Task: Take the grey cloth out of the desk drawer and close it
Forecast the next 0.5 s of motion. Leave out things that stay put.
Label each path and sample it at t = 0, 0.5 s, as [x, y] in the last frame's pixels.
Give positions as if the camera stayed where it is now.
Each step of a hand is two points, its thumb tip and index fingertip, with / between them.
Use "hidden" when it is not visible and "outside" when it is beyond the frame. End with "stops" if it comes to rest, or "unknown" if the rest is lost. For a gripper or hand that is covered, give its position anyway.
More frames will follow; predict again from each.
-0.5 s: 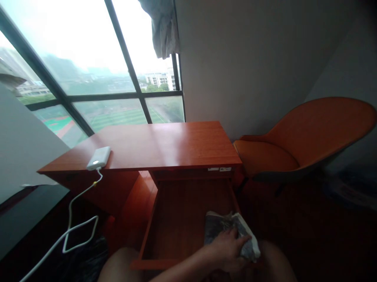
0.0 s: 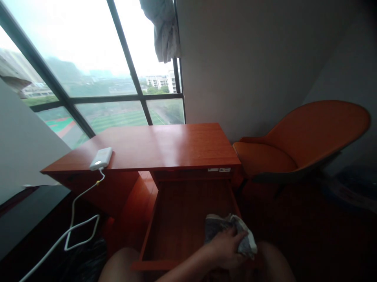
grey patterned cloth: [230, 234] [218, 192]
left hand: [247, 263]/[248, 231] [231, 201]/[228, 183]

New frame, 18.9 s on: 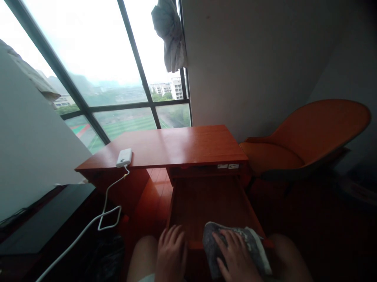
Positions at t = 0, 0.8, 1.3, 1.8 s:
grey patterned cloth: [234, 248] [190, 245] [215, 247] [183, 245]
left hand: [183, 244]/[187, 234] [162, 236]/[165, 232] [159, 236]/[167, 232] [158, 239]/[161, 238]
right hand: [224, 258]/[213, 234] [169, 264]/[169, 234] [193, 266]/[193, 235] [159, 253]/[159, 235]

